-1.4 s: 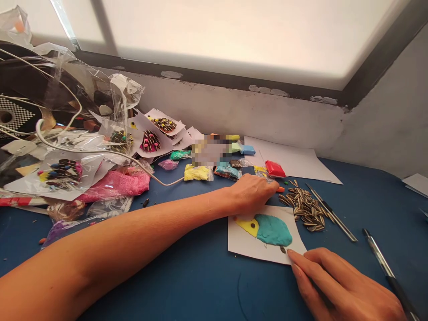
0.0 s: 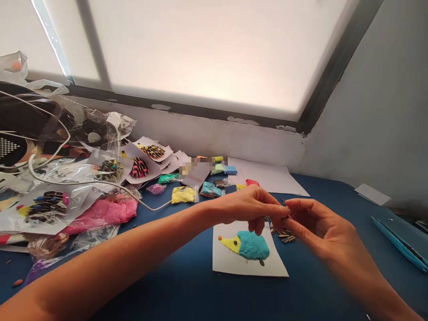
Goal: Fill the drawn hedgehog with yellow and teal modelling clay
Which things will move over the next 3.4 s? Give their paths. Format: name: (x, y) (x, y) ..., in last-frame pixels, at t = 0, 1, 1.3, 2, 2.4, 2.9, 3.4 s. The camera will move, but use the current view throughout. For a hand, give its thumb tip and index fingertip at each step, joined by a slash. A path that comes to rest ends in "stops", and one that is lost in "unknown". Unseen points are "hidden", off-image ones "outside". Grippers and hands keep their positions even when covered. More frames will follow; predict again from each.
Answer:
small dark clay piece: (286, 208) (284, 218) (287, 221) (248, 257) (245, 257) stops
left hand: (302, 213)/(284, 233) (295, 227)/(281, 233) (298, 226)/(283, 241) (241, 221)/(238, 218) stops
right hand: (281, 214)/(282, 208) (286, 228)/(282, 220) (287, 231)/(283, 227) (256, 261)/(249, 260) (252, 262)/(248, 264) (249, 260)/(245, 261) (250, 261)/(244, 260)

